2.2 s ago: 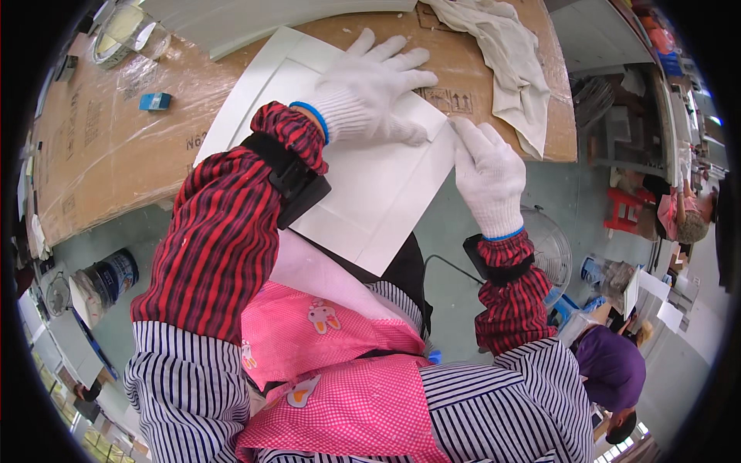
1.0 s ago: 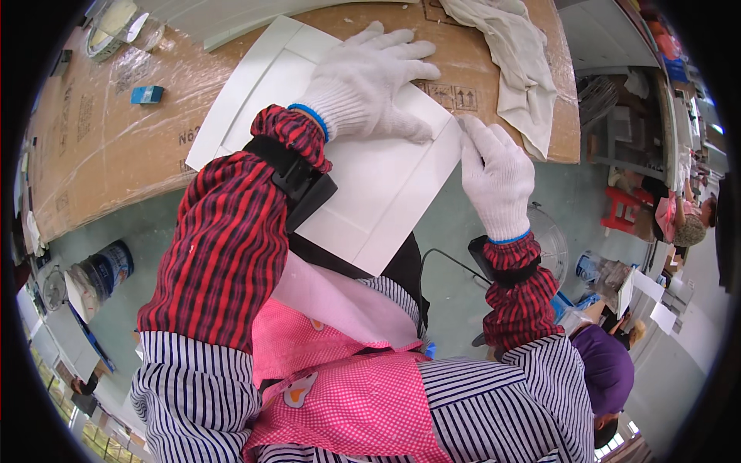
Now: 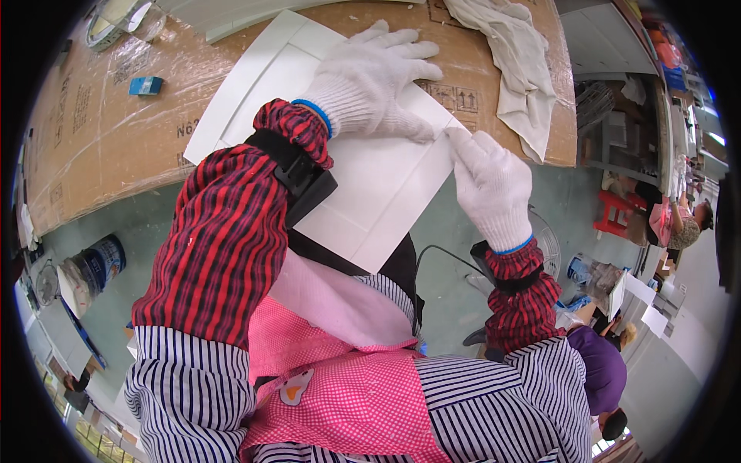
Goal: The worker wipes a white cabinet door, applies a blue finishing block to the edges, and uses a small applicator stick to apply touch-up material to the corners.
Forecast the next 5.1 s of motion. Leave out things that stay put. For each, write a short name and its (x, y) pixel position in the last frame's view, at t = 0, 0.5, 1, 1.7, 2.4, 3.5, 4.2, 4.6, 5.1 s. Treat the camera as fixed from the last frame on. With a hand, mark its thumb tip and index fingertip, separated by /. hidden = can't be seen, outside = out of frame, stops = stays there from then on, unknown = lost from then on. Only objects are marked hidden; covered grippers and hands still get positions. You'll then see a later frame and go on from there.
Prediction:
small gray razor blade: (446, 132) (455, 126) (457, 121) (456, 129) (459, 122) (460, 122) (441, 151) (459, 118) (438, 132)
left hand: (423, 125)/(434, 64) (421, 124)/(433, 65) (423, 123)/(431, 64) (424, 124)/(435, 66) (426, 122)/(434, 66) (423, 126)/(434, 67) (423, 126)/(435, 68) (425, 94)/(431, 69) (422, 88)/(428, 67)
right hand: (460, 154)/(454, 134) (464, 143)/(459, 123) (469, 139)/(466, 120) (464, 147)/(459, 131) (469, 135)/(464, 122) (472, 132)/(467, 120) (459, 165)/(452, 150) (460, 140)/(455, 122) (459, 137)/(457, 122)

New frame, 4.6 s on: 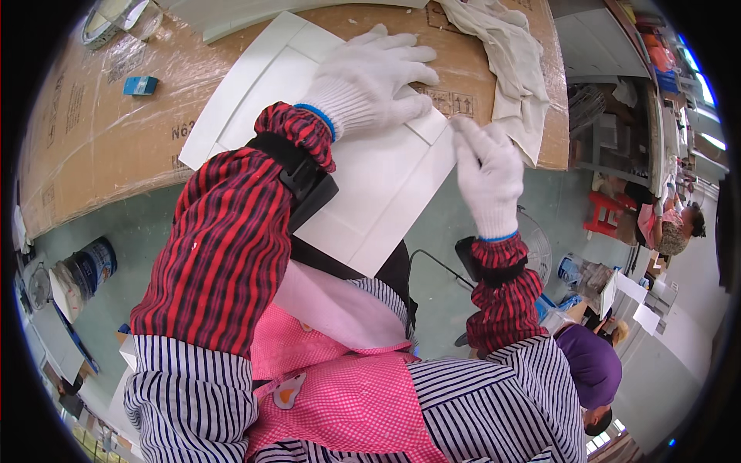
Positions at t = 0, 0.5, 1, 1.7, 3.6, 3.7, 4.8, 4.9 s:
small gray razor blade: (454, 123) (433, 136) (474, 123) (457, 147) (452, 152) (453, 152) (455, 148) (481, 132)
right hand: (455, 144)/(450, 126) (454, 142)/(452, 126) (470, 140)/(470, 122) (463, 165)/(461, 145) (462, 174)/(459, 149) (459, 177)/(455, 152) (464, 173)/(460, 147) (482, 155)/(479, 132)

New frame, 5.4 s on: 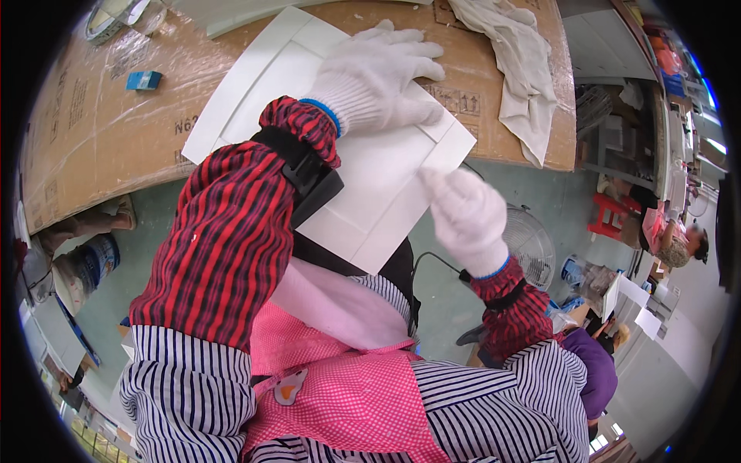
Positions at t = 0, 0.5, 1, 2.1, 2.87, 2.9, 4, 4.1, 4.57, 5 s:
white cabinet door: (336, 137) (337, 133) (336, 133) hidden (335, 136) (333, 136) (359, 137) (363, 137) stops
small gray razor blade: (421, 172) (448, 145) (367, 242) (388, 218) (401, 204) (401, 199) (486, 181) (496, 175) (466, 175) (406, 199)
right hand: (439, 197)/(423, 171) (456, 170)/(451, 142) (393, 261)/(370, 245) (416, 236)/(392, 223) (442, 199)/(426, 183) (427, 218)/(406, 203) (488, 198)/(489, 178) (497, 194)/(500, 174) (467, 200)/(468, 175) (416, 223)/(410, 198)

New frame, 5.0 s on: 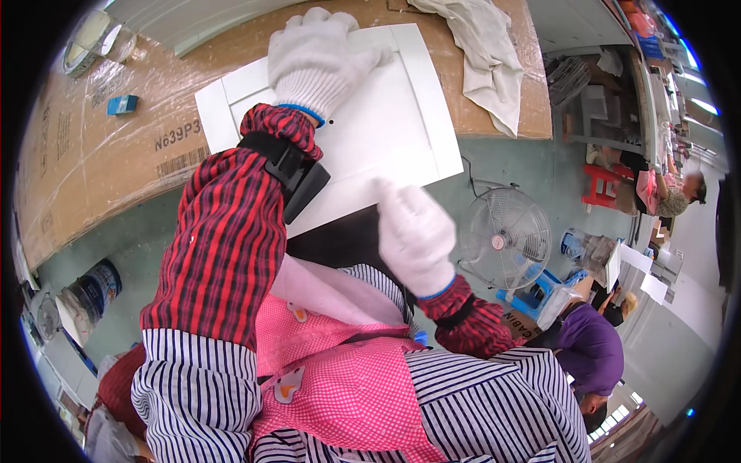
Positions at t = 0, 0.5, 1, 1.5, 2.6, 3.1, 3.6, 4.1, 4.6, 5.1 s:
small gray razor blade: (379, 184) (445, 159) (440, 162) (447, 188) (439, 158) (451, 174) (443, 167) (452, 153) (441, 152) (436, 158)
right hand: (393, 206)/(382, 182) (464, 175)/(454, 154) (473, 184)/(446, 160) (474, 209)/(446, 192) (472, 183)/(445, 160) (483, 195)/(456, 172) (477, 188)/(449, 167) (478, 176)/(456, 155) (473, 175)/(447, 154) (467, 177)/(440, 157)

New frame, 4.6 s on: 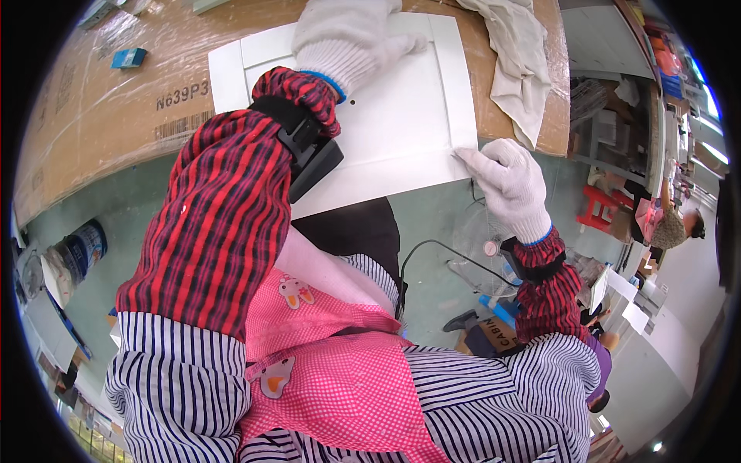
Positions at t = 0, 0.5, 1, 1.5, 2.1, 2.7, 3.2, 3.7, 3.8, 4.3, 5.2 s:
small gray razor blade: (455, 153) (450, 158) (378, 212) (463, 132) (440, 52) (477, 158) (477, 162) (476, 161) (473, 162) (479, 162) (460, 149)
right hand: (484, 181)/(462, 156) (477, 182)/(455, 157) (410, 230)/(383, 213) (472, 148)/(466, 131) (462, 67)/(448, 51) (477, 178)/(483, 156) (479, 182)/(484, 160) (476, 182)/(481, 159) (472, 183)/(475, 160) (476, 179)/(481, 159) (459, 166)/(460, 142)

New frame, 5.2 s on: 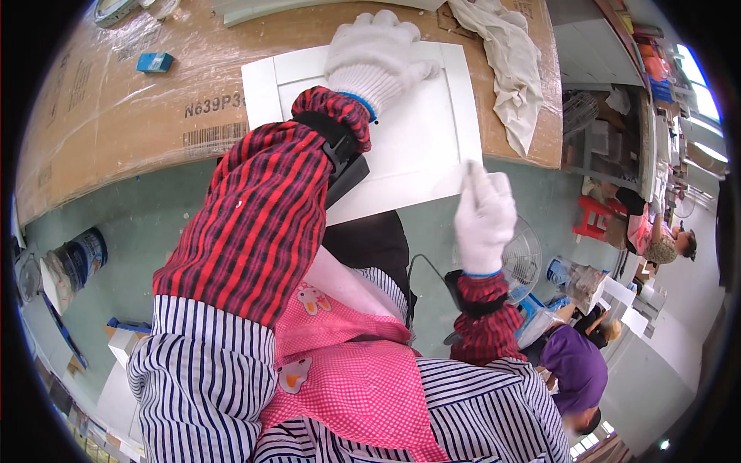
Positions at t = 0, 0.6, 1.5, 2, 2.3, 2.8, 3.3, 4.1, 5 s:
white cabinet door: (365, 130) (379, 128) (382, 127) (381, 128) (381, 128) (382, 127) (381, 127) (378, 127) hidden
small gray razor blade: (470, 166) (431, 176) (458, 166) (378, 179) (401, 176) (437, 172) (434, 174) (421, 184) (402, 189)
left hand: (431, 67)/(407, 33) (440, 73)/(420, 44) (361, 71)/(353, 40) (363, 70)/(353, 37) unknown
right hand: (470, 181)/(471, 159) (431, 192)/(434, 176) (453, 181)/(456, 163) (381, 204)/(379, 175) (401, 197)/(400, 170) (438, 188)/(445, 168) (439, 195)/(437, 180) (410, 206)/(411, 184) (400, 210)/(400, 186)

